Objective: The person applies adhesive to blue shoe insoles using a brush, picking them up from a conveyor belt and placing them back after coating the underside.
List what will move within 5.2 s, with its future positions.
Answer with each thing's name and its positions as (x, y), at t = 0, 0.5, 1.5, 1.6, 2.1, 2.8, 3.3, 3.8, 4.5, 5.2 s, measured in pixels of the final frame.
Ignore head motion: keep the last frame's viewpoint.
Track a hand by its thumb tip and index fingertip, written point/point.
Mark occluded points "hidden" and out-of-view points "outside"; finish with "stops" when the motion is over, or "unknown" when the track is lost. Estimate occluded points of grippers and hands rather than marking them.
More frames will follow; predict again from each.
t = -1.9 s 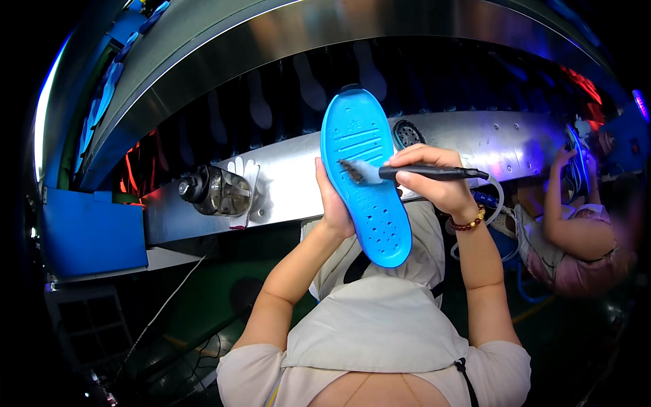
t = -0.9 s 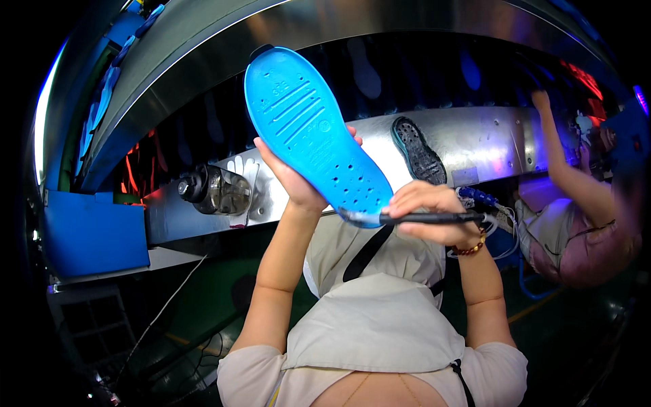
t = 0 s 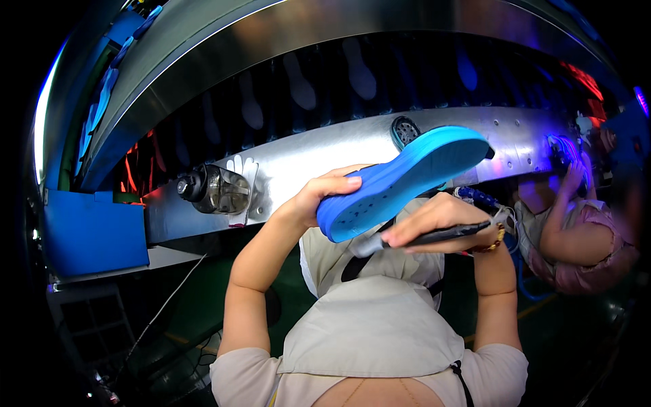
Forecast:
blue shoe sole: (399, 183) (383, 194) (349, 171) (348, 171) (341, 167) (369, 129) (360, 119) (372, 129) (388, 197) (381, 176)
black-handled glue brush: (419, 237) (429, 211) (401, 238) (405, 248) (425, 205) (408, 211) (414, 207) (409, 251) (438, 226) (419, 199)
left hand: (355, 174)/(386, 167) (346, 173)/(374, 179) (300, 144)/(348, 136) (298, 145)/(348, 137) (273, 140)/(330, 120) (323, 150)/(367, 137) (309, 140)/(348, 124) (318, 136)/(359, 132) (356, 178)/(371, 188) (342, 164)/(368, 171)
right hand: (411, 253)/(398, 243) (425, 229)/(412, 220) (397, 251)/(387, 242) (400, 250)/(390, 240) (410, 213)/(404, 201) (406, 217)/(399, 199) (404, 227)/(397, 209) (400, 258)/(392, 246) (429, 238)/(416, 233) (421, 210)/(407, 193)

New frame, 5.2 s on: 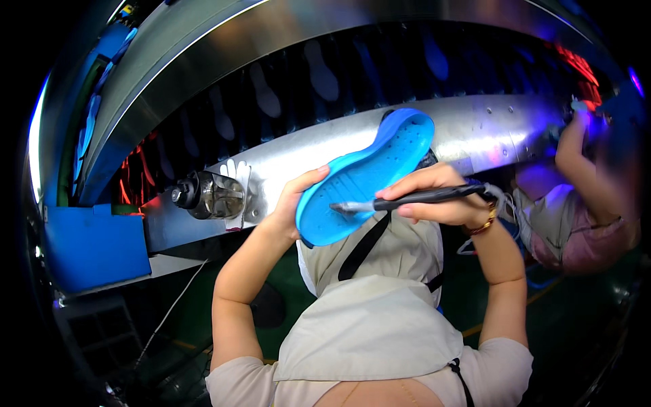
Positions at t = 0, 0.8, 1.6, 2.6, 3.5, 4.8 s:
blue shoe sole: (366, 179) (88, 88) (84, 100) hidden hidden hidden
blue shoe sole: hidden outside outside (379, 181) (371, 176) (324, 134)
black-handled glue brush: (407, 199) (427, 173) (437, 177) (417, 142) (414, 201) (429, 214)
left hand: (328, 167)/(356, 172) (95, 130)/(111, 87) outside (329, 162)/(393, 158) (317, 152)/(378, 139) (256, 129)/(334, 98)
right hand: (409, 211)/(394, 193) (434, 172)/(423, 165) (442, 174)/(433, 167) (413, 144)/(404, 134) (400, 208)/(390, 195) (425, 226)/(415, 210)

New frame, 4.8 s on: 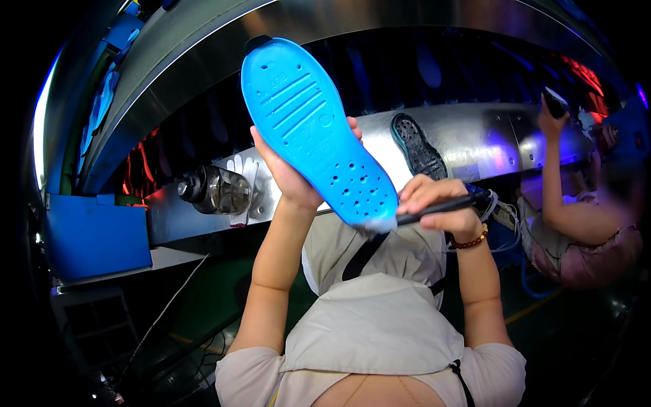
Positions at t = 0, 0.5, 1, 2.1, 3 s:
blue shoe sole: (316, 134) (379, 130) (395, 194) (364, 179) (337, 163)
black-handled glue brush: (419, 214) (417, 228) (425, 224) (412, 179) (427, 236)
left hand: (252, 130)/(328, 100) (315, 156)/(364, 142) (360, 174)/(386, 188) (311, 145)/(371, 136) (261, 138)/(335, 112)
right hand: (415, 226)/(405, 210) (412, 239)/(401, 222) (423, 241)/(408, 231) (402, 190)/(396, 178) (419, 243)/(410, 229)

